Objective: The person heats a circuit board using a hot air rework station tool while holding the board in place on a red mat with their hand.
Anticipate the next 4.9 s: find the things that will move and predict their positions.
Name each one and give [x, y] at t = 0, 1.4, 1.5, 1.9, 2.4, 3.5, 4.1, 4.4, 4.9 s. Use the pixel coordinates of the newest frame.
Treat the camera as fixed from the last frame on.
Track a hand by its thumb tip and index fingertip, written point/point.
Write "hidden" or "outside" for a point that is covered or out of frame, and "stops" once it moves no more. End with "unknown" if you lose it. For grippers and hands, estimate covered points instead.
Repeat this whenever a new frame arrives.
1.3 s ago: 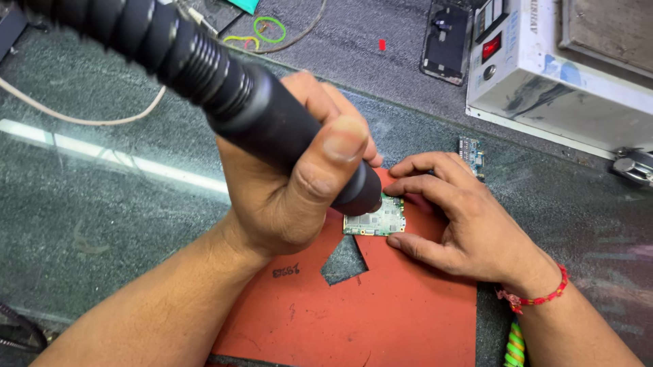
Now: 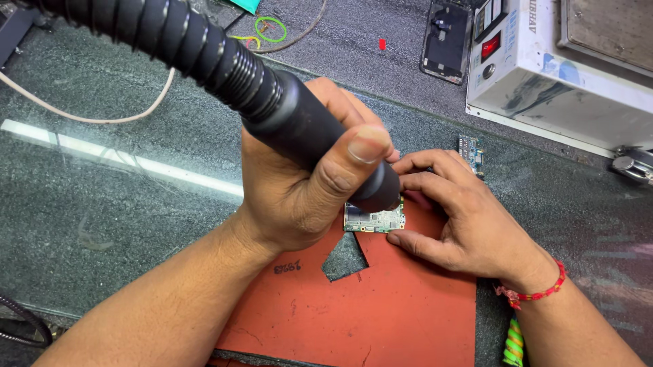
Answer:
black hot air gun handpiece: [304, 131] [284, 120] [287, 121] [295, 129] [301, 142] [296, 124] [285, 124] [296, 126] [288, 123]
small green circuit board: [374, 213] [376, 210] [377, 211] [385, 228] [383, 236] [379, 231] stops
left hand: [372, 141]/[368, 155] [356, 125]/[346, 159] [353, 130]/[350, 156] [365, 134]/[344, 170] [374, 159]/[349, 175] [357, 123]/[343, 164] [352, 131]/[336, 165] [354, 134]/[348, 166] [356, 133]/[337, 167]
right hand: [395, 240]/[392, 185] [400, 236]/[387, 184] [399, 236]/[387, 184] [407, 254]/[405, 209] [410, 262]/[400, 213] [402, 257]/[396, 210] stops

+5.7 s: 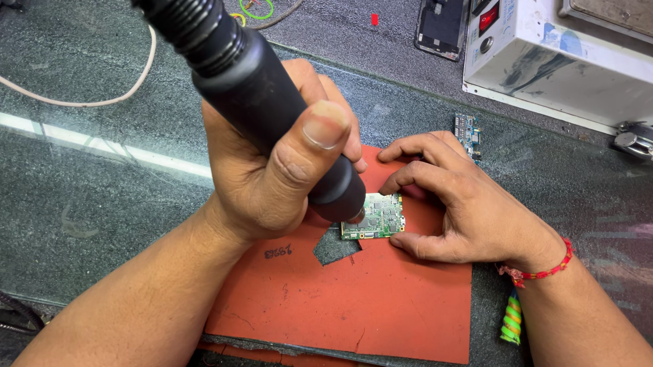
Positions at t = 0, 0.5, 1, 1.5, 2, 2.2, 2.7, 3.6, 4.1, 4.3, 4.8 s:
black hot air gun handpiece: [260, 108] [283, 118] [270, 115] [277, 126] [291, 139] [295, 155] [298, 180] [302, 184] [309, 193] [315, 190] [296, 183]
small green circuit board: [373, 216] [376, 218] [374, 216] [374, 218] [376, 218] [383, 219] [386, 227] [385, 229] [384, 226] stops
left hand: [337, 118]/[321, 155] [361, 131]/[338, 161] [350, 130]/[324, 165] [356, 143]/[337, 163] [324, 149]/[328, 155] [313, 166]/[322, 161] [299, 188]/[316, 166] [305, 196]/[320, 167] [327, 212]/[333, 186] [336, 208]/[335, 183] [311, 199]/[327, 176]
right hand: [398, 243]/[391, 196] [399, 245]/[392, 196] [398, 243]/[391, 194] [398, 244]/[391, 195] [400, 245]/[393, 197] [404, 250]/[403, 201] [405, 259]/[405, 207] [407, 259]/[404, 208] [404, 254]/[400, 205] stops

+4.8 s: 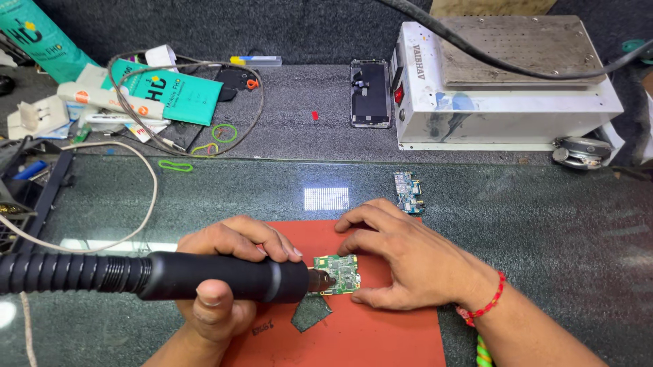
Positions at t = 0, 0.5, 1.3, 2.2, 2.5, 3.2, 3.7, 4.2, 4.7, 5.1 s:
black hot air gun handpiece: [219, 277] [239, 247] [222, 269] [229, 281] [224, 283] [235, 283] [248, 290] [244, 293] [250, 300] [250, 298]
left hand: [213, 295]/[260, 257] [226, 234]/[265, 230] [212, 285]/[264, 253] [235, 302]/[269, 266] [232, 305]/[260, 265] [239, 307]/[267, 271] [270, 287]/[271, 272] [263, 318]/[270, 276] [280, 307]/[275, 281] [283, 334]/[277, 279]

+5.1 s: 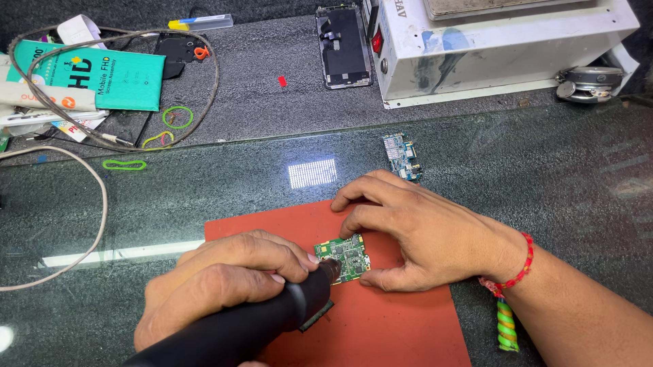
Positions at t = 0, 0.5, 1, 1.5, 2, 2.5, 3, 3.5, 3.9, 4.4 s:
black hot air gun handpiece: [243, 325] [243, 325] [244, 325] [250, 328] [261, 326] [278, 321] [280, 326] [276, 326] [276, 323] [269, 331]
left hand: [294, 366]/[275, 291] [278, 357]/[274, 294] [289, 358]/[273, 296] [290, 320]/[275, 296] [283, 322]/[276, 293] [274, 323]/[281, 294] [284, 328]/[283, 299] [289, 324]/[280, 300] [280, 325]/[280, 295] [290, 335]/[281, 306]

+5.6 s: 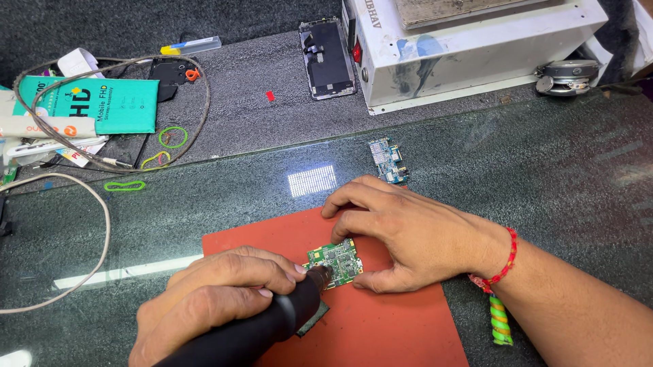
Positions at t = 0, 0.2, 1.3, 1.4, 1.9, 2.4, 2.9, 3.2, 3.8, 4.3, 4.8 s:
black hot air gun handpiece: [247, 329] [254, 334] [248, 329] [248, 328] [244, 328] [242, 330] [239, 328] [230, 326] stops
left hand: [268, 335]/[266, 304] [269, 338]/[267, 305] [268, 331]/[266, 304] [274, 323]/[269, 303] [272, 322]/[267, 302] [273, 323]/[267, 304] [269, 323]/[264, 304] [266, 330]/[262, 296] [266, 319]/[259, 297] [269, 317]/[262, 299] [265, 322]/[260, 295]

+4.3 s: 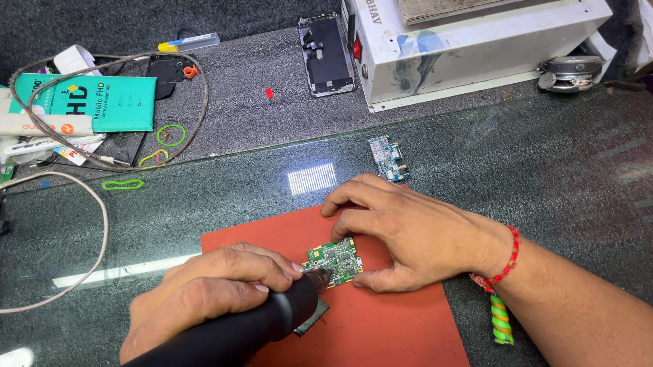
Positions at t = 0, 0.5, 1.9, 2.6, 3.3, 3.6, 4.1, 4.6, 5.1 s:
left hand: [269, 319]/[261, 301] [265, 323]/[259, 296] [267, 320]/[260, 291] [265, 317]/[259, 295] [268, 318]/[262, 299] [265, 319]/[262, 298] [267, 320]/[261, 301] [269, 313]/[261, 296] [253, 359]/[259, 293]

